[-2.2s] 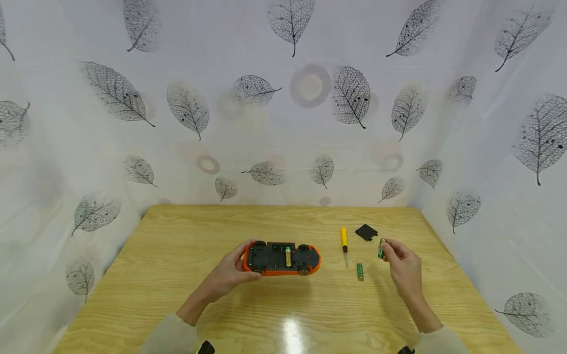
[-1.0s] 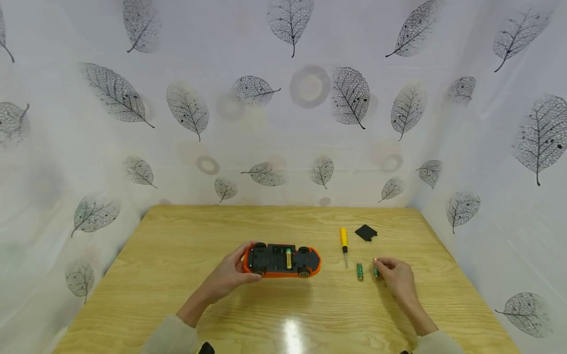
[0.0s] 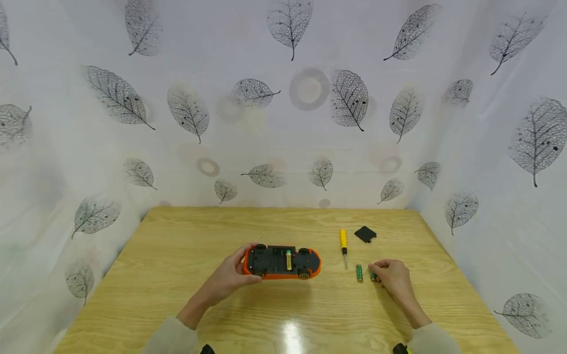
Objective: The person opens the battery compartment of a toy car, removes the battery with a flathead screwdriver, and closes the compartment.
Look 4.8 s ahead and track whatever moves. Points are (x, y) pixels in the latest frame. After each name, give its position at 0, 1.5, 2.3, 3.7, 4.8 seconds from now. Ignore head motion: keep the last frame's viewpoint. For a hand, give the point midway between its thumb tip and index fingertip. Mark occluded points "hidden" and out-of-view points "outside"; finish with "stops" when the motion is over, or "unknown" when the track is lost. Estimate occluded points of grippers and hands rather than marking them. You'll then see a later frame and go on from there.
right hand: (371, 270) (365, 251) (319, 241) (293, 254) (294, 257)

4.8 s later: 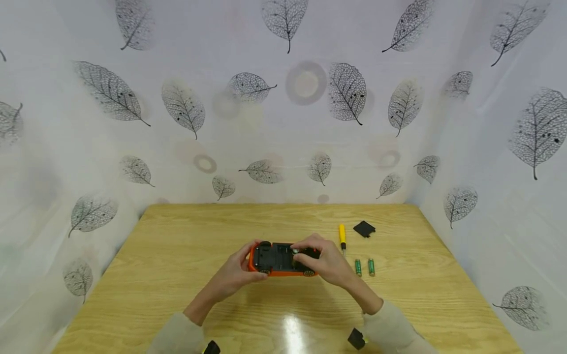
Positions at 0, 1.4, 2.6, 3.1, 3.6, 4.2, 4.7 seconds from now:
green and gold battery: (295, 256) (346, 235) (388, 251) (389, 262) (387, 266) stops
right hand: (292, 254) (344, 231) (387, 246) (387, 258) (386, 268) stops

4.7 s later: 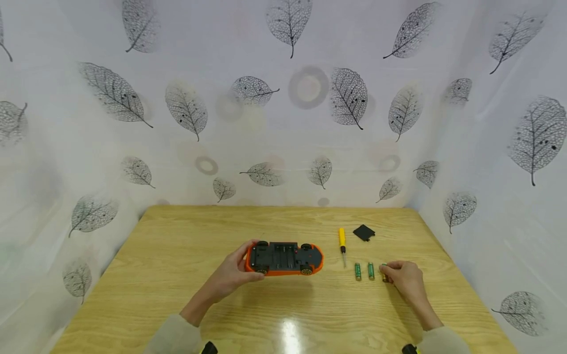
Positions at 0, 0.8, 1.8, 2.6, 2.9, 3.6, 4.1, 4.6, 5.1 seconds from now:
black battery cover: (364, 233) (364, 233) (364, 233) (364, 232) (365, 232) (369, 231) (367, 226) (356, 228) (337, 236)
right hand: (382, 271) (388, 256) (372, 233) (367, 234) (365, 234) (371, 233) (370, 229) (357, 231) (338, 239)

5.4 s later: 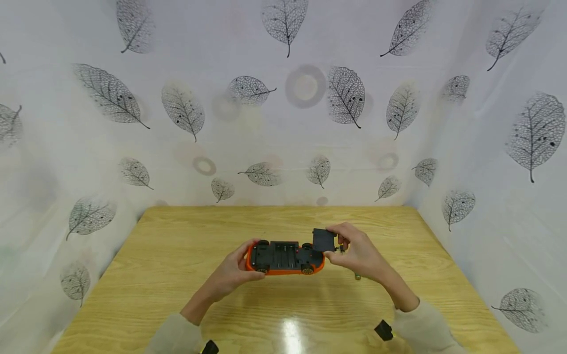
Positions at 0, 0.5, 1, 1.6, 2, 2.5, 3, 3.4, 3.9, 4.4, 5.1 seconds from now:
black battery cover: (324, 240) (307, 248) (297, 253) (292, 256) (292, 257) (292, 257) (289, 257) (288, 257) stops
right hand: (325, 242) (308, 249) (297, 254) (293, 257) (293, 258) (293, 258) (291, 259) (290, 259) (290, 254) (298, 251) (296, 257)

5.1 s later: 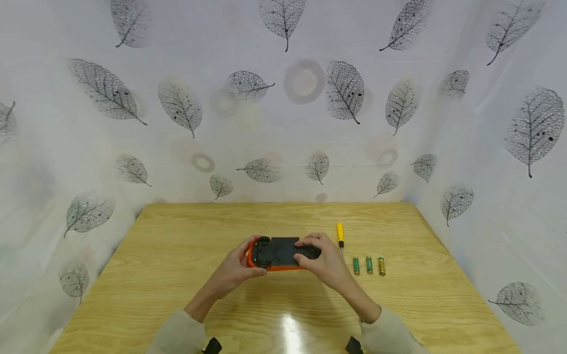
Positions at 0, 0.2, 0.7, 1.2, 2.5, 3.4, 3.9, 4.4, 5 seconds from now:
left hand: (265, 253) (266, 253) (267, 253) (268, 252) (263, 253) (262, 247) (255, 237) (255, 243) (260, 245)
right hand: (295, 253) (295, 253) (296, 253) (298, 250) (314, 250) (313, 254) stops

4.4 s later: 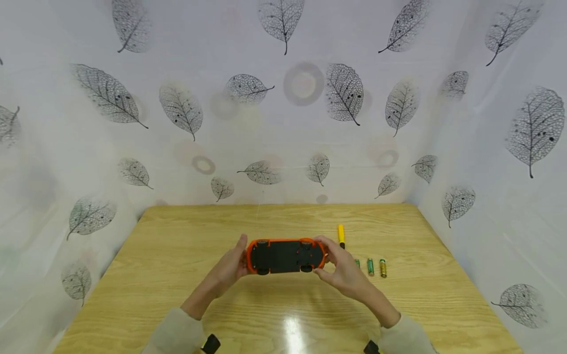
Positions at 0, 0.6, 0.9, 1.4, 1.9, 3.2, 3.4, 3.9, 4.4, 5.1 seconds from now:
right hand: (312, 257) (313, 258) (312, 257) (312, 249) (312, 245) (310, 252) (310, 252) (310, 251) (308, 247) (309, 245)

